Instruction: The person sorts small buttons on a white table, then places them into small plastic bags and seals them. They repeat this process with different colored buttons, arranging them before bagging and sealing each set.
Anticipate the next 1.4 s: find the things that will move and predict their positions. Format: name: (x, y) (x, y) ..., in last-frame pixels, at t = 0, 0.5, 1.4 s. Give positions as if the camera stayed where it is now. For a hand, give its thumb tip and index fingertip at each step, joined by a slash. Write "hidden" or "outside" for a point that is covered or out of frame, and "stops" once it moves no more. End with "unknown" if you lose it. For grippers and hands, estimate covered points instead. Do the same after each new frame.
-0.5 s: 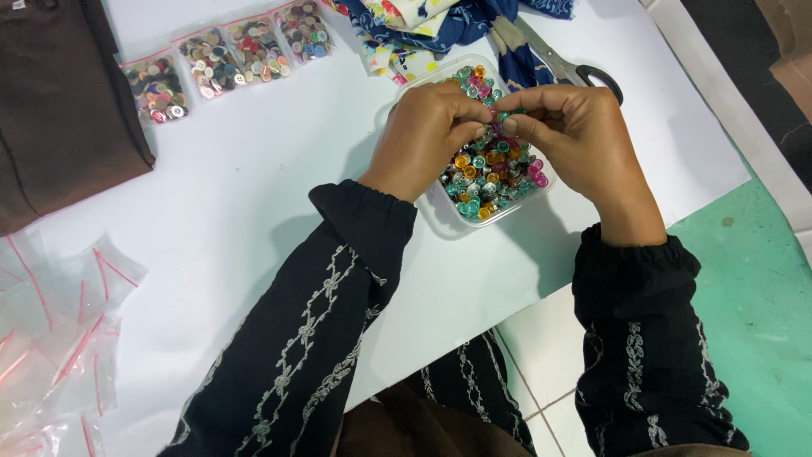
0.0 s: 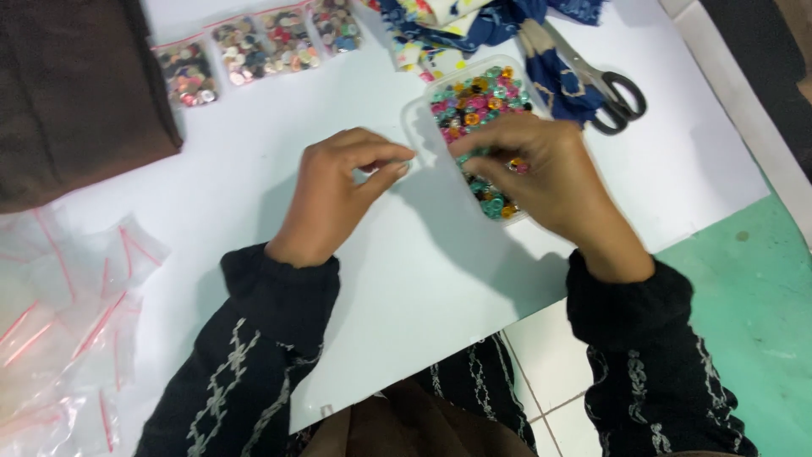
small bunch of teal buttons: (464, 159) (318, 206) (327, 197)
left hand: (406, 166)/(415, 156) (322, 210)/(325, 176) (453, 172)/(465, 137)
right hand: (462, 164)/(450, 149) (339, 199)/(319, 195) (511, 164)/(499, 137)

